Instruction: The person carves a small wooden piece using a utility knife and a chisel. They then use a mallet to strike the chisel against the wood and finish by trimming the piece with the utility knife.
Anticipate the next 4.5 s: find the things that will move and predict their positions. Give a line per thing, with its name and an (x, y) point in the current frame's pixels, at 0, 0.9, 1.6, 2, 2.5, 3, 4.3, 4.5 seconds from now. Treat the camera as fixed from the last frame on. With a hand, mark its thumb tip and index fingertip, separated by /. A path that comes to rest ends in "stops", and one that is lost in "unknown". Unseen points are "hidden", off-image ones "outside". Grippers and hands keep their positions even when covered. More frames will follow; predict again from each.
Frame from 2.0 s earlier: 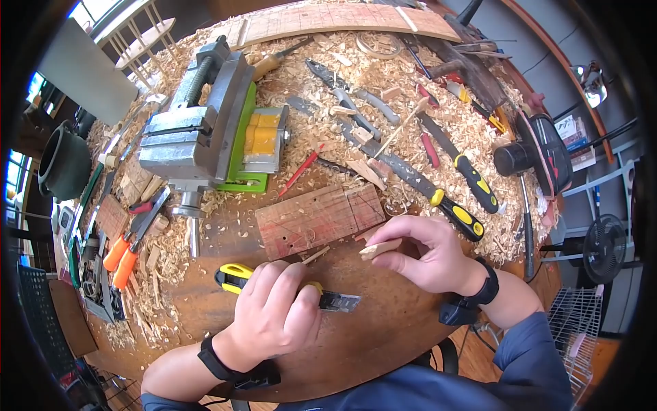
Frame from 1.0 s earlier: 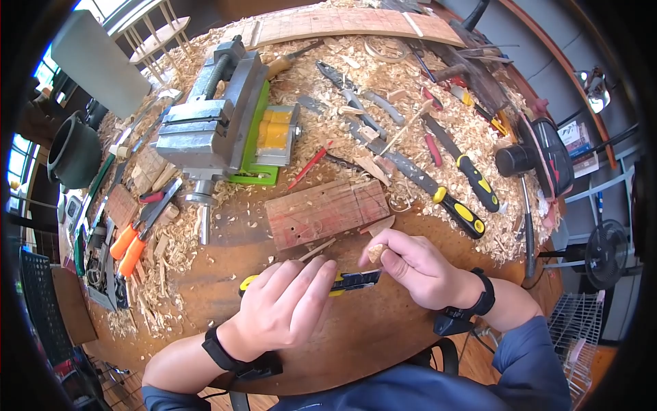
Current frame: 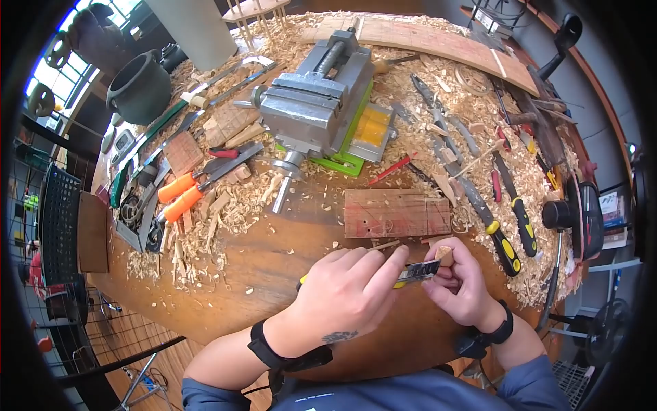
yellow and black utility knife: (376, 276) (384, 286) (382, 289) (380, 291) (378, 287) (381, 284) (377, 280) (374, 278)
small carved wooden piece: (445, 258) (437, 267) (432, 273) (431, 277) (435, 279) (431, 270) (438, 273) (433, 265)
left hand: (394, 289)/(402, 246) (393, 295)/(402, 258) (393, 300)/(405, 263) (395, 301)/(404, 265) (389, 297)/(402, 261) (390, 292)/(398, 254) (394, 288)/(393, 250) (392, 282)/(388, 244)
right hand: (420, 287)/(426, 257) (415, 290)/(419, 272) (411, 298)/(418, 278) (410, 305)/(419, 284) (408, 302)/(425, 286) (411, 300)/(416, 271) (420, 284)/(420, 270) (433, 272)/(419, 261)

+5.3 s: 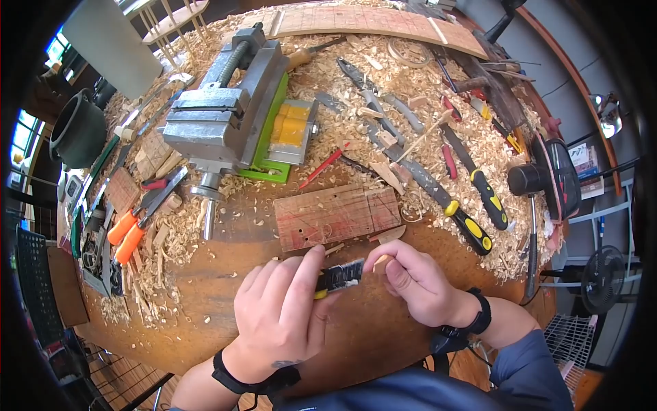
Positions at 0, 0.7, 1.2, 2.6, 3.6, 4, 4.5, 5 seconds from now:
yellow and black utility knife: (308, 287) (317, 296) (315, 297) (308, 291) (312, 295) stops
small carved wooden piece: (382, 264) (385, 273) (385, 276) (386, 275) (388, 273) (381, 277) stops
left hand: (336, 294)/(321, 247) (345, 309)/(353, 270) (343, 307)/(354, 272) (337, 296)/(336, 258) (341, 301)/(346, 263) (341, 303)/(355, 267) stops
right hand: (383, 267)/(364, 267) (366, 319)/(366, 280) (368, 314)/(368, 285) (364, 314)/(386, 293) (362, 312)/(382, 291) (359, 310)/(371, 289) (360, 313)/(370, 285) (359, 312)/(375, 296)

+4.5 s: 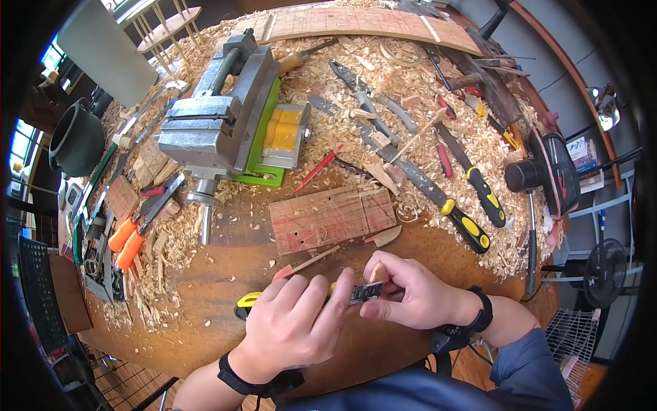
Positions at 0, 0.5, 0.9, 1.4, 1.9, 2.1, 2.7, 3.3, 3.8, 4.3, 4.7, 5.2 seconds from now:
left hand: (337, 305)/(347, 269) (336, 306)/(350, 271) (338, 311)/(354, 275) (340, 311)/(354, 273) (344, 314)/(357, 277) (343, 312)/(355, 274) (341, 322)/(353, 279) (346, 313)/(355, 277) (343, 307)/(351, 269) (347, 309)/(352, 273) (345, 309)/(352, 271) (342, 307)/(350, 266)
right hand: (356, 314)/(366, 286) (355, 313)/(372, 297) (358, 320)/(371, 298) (360, 321)/(376, 294) (360, 325)/(376, 299) (358, 326)/(383, 302) (360, 328)/(373, 299) (358, 323)/(372, 294) (355, 316)/(371, 295) (357, 316)/(353, 284) (356, 314)/(359, 287) (354, 309)/(374, 297)

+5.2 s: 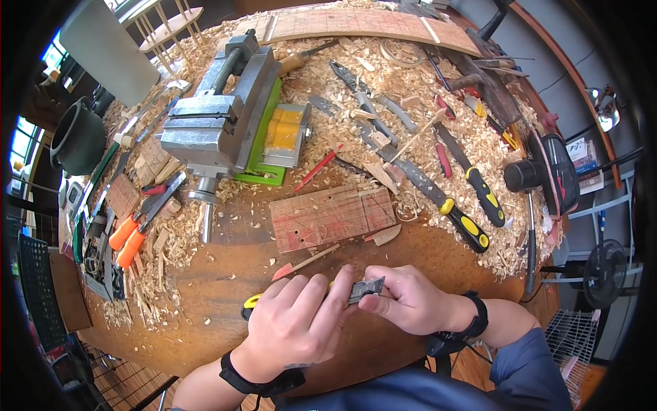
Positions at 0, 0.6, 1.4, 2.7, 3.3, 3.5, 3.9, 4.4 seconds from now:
yellow and black utility knife: (315, 298) (310, 290) (342, 307) stops
left hand: (342, 305)/(349, 264) (335, 292)/(330, 252) (359, 318)/(355, 281) (352, 314)/(347, 284) stops
right hand: (354, 307)/(373, 296) (374, 278)/(354, 294) (381, 303)/(353, 277) (365, 302)/(358, 281) (371, 304)/(358, 278) (368, 305)/(358, 281) (364, 304)/(358, 284) (367, 301)/(359, 278)

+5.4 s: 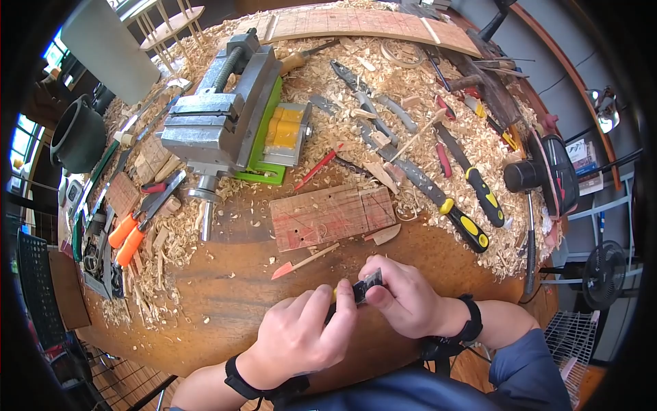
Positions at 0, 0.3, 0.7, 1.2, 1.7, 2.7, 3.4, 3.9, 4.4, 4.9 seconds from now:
yellow and black utility knife: (336, 303) (338, 304) (336, 303) (312, 290) (333, 297) (337, 301) (338, 300) (339, 304) (332, 297) (338, 300)
left hand: (346, 310)/(343, 281) (348, 313)/(346, 284) (346, 311)/(343, 282) (333, 293)/(317, 261) (347, 306)/(345, 273) (346, 310)/(344, 279) (348, 311)/(346, 279) (348, 311)/(345, 281) (341, 303)/(337, 276) (348, 305)/(344, 277)
right hand: (360, 296)/(361, 283) (363, 298)/(358, 276) (362, 295)/(358, 282) (363, 283)/(349, 272) (371, 292)/(352, 270) (363, 294)/(359, 275) (369, 293)/(356, 267) (366, 296)/(362, 274) (361, 289)/(365, 276) (371, 293)/(354, 266)

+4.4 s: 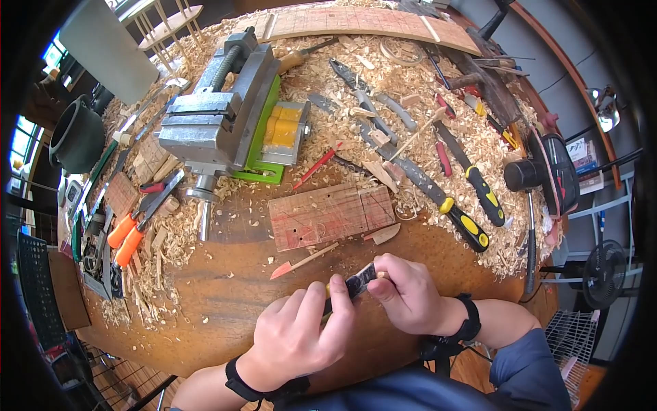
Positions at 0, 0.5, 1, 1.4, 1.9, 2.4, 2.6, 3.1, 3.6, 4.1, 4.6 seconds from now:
small carved wooden piece: (381, 275) (366, 267) (369, 267) (372, 267) (375, 268) (361, 272) stops
right hand: (360, 290)/(365, 276) (370, 293)/(353, 266) (362, 288)/(359, 271) (358, 286)/(362, 274) (374, 283)/(356, 261) (371, 291)/(350, 268) (366, 291)/(352, 269) (362, 285)/(359, 270) (368, 293)/(349, 266) stops

